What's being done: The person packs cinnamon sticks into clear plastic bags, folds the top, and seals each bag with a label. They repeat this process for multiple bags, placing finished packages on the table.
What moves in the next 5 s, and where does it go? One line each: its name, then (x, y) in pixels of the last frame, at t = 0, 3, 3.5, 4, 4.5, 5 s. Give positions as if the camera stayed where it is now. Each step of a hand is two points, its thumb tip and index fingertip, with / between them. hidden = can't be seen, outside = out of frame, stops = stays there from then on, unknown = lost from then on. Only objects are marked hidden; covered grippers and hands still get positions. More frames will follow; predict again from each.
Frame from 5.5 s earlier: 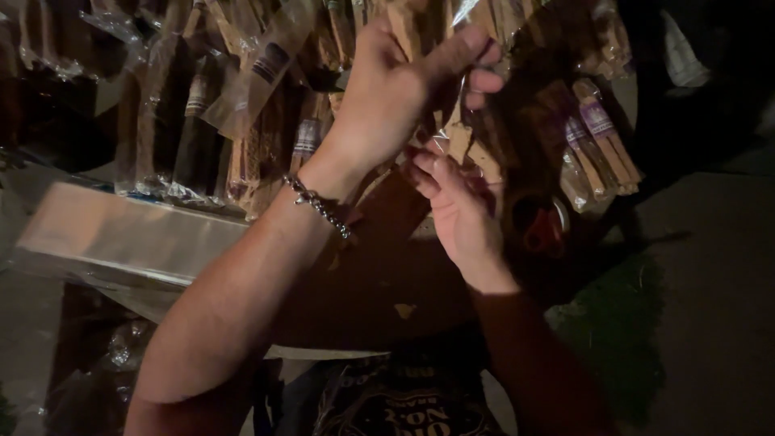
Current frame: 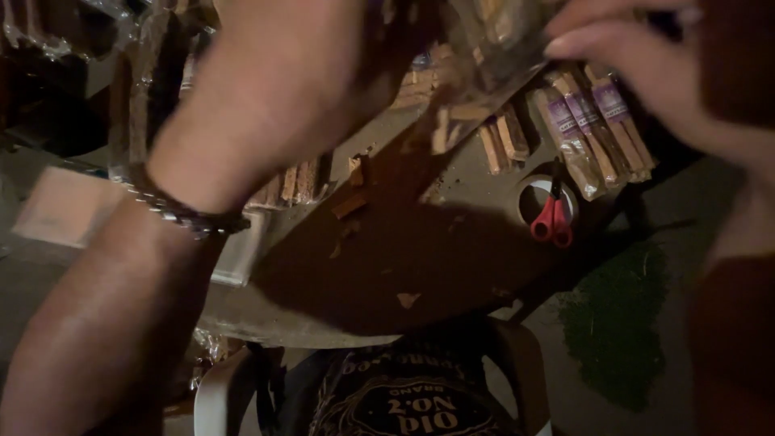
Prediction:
clear bag of broken cinnamon sticks: (490, 55) (513, 96) (467, 73) (451, 139) (455, 127) (472, 132)
left hand: (399, 60)/(397, 67) (502, 176)/(502, 142) (476, 113)/(482, 81) (461, 124)/(466, 120) (473, 156)/(457, 109) (481, 170)/(477, 169)

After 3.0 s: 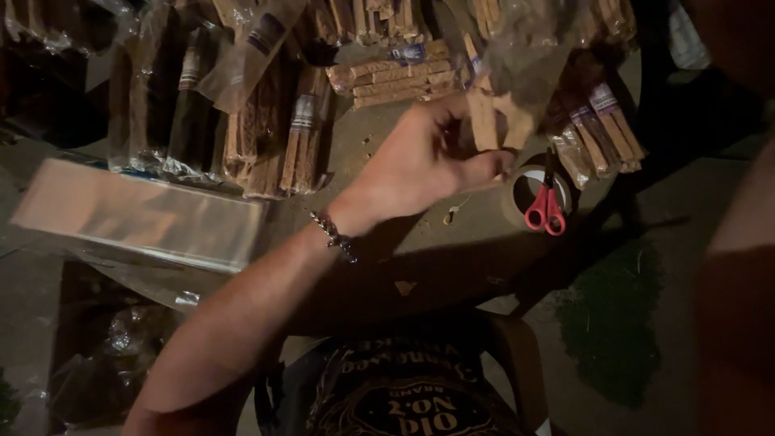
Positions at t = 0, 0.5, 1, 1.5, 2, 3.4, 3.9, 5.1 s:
clear bag of broken cinnamon sticks: (511, 91) (467, 69) (452, 134) (455, 123) (472, 128) (429, 146) (471, 140) (491, 125)
left hand: (502, 169)/(501, 137) (477, 107)/(482, 77) (463, 117)/(467, 114) (474, 149)/(457, 105) (481, 162)/(478, 162) (343, 71)/(384, 64) (452, 67)/(476, 66) (455, 195)/(447, 199)

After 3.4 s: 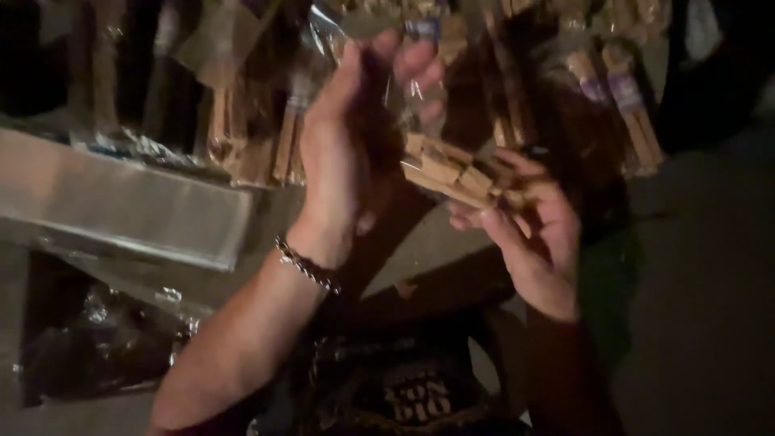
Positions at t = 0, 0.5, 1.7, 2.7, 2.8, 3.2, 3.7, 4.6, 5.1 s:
clear bag of broken cinnamon sticks: (446, 160) (496, 161) (516, 143) (511, 132) (507, 133) (516, 132) (505, 139) (512, 130) (570, 198)
left hand: (357, 72)/(401, 64) (499, 91)/(516, 84) (470, 216)/(461, 219) (455, 220)/(450, 202) (465, 244)/(456, 206) (479, 263)/(473, 217) (468, 226)/(473, 229) (464, 245)/(466, 215) (497, 317)/(495, 275)
right hand: (493, 232)/(493, 184) (464, 236)/(456, 206) (490, 181)/(495, 137) (488, 155)/(487, 115) (485, 159)/(490, 98) (506, 154)/(506, 102) (522, 141)/(499, 97) (512, 127)/(516, 71) (570, 216)/(579, 154)

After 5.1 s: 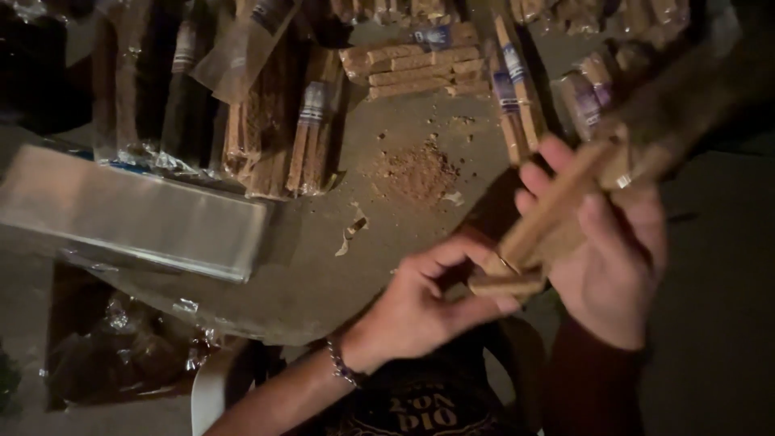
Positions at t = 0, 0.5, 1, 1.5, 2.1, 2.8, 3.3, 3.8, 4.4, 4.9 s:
clear bag of broken cinnamon sticks: (587, 188) (569, 194) (540, 180) (511, 165) (485, 175) (499, 166) (481, 159) (471, 157) (469, 174) (461, 166)
left hand: (510, 311)/(508, 269) (513, 324)/(499, 282) (490, 314)/(473, 274) (462, 271)/(448, 238) (414, 283)/(414, 249) (441, 280)/(434, 250) (451, 259)/(429, 234) (444, 251)/(426, 241) (448, 270)/(438, 240) (437, 263)/(436, 239)
right hand: (587, 206)/(598, 141) (573, 215)/(573, 154) (544, 192)/(539, 133) (527, 156)/(521, 113) (520, 155)/(506, 128) (516, 132)/(507, 83) (496, 152)/(488, 89) (471, 205)/(473, 130) (507, 142)/(503, 114) (496, 148)/(492, 106)

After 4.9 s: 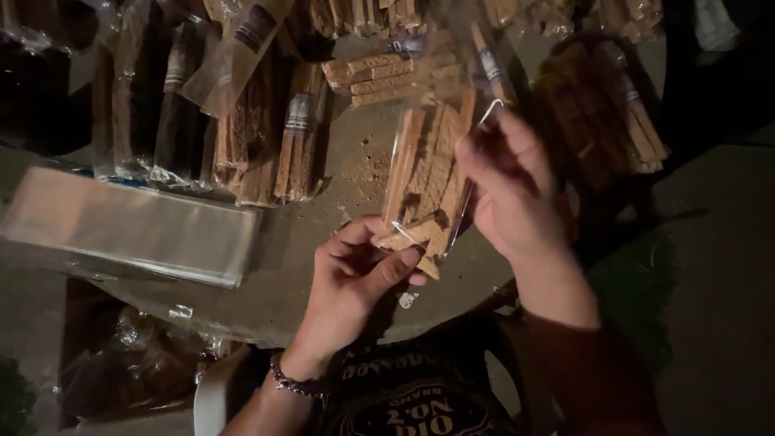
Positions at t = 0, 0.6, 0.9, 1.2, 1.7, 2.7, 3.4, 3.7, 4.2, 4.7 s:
clear bag of broken cinnamon sticks: (431, 163) (418, 175) (416, 183) (399, 207) (379, 219) (369, 235) stops
empty clear bag with blue label: (237, 51) (237, 51) (237, 51) (237, 51) (237, 51) (237, 51) (234, 70) (293, 64) (231, 94) (278, 182)
left hand: (414, 258)/(414, 236) (422, 249)/(412, 197) (406, 117)/(417, 115) (376, 117)/(386, 124) (355, 134)/(362, 148) (167, 150)/(140, 139) (279, 156)/(236, 101) (321, 207)/(267, 143) (285, 146)/(293, 138) (313, 186)/(320, 181)
right hand: (461, 144)/(456, 106) (413, 211)/(414, 150) (411, 206)/(412, 166) (405, 233)/(396, 184) (442, 186)/(455, 124) (569, 265)/(564, 260) (327, 132)/(308, 116) (331, 143)/(335, 114) (357, 159)/(352, 135) (348, 179)/(348, 162)

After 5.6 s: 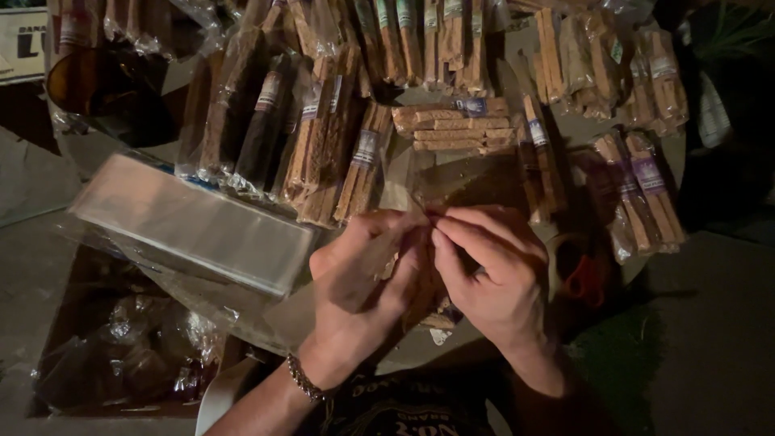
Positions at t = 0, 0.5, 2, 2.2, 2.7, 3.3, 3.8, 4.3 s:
empty clear bag with blue label: (381, 248) (368, 257) (387, 240) (387, 242) (390, 244) (419, 269) (417, 252) (422, 246)
left hand: (419, 248)/(413, 226) (414, 242)/(429, 223) (427, 241)/(434, 221) (425, 246)/(433, 216) (420, 249)/(436, 218) (333, 193)/(365, 202) (434, 261)/(445, 289) (439, 259)/(446, 277)
right hand: (439, 228)/(437, 222) (442, 228)/(438, 229) (437, 233)/(437, 228) (442, 234)/(441, 230) (442, 236)/(441, 230) (456, 228)/(455, 230) (439, 237)/(439, 240) (441, 241)/(439, 232)

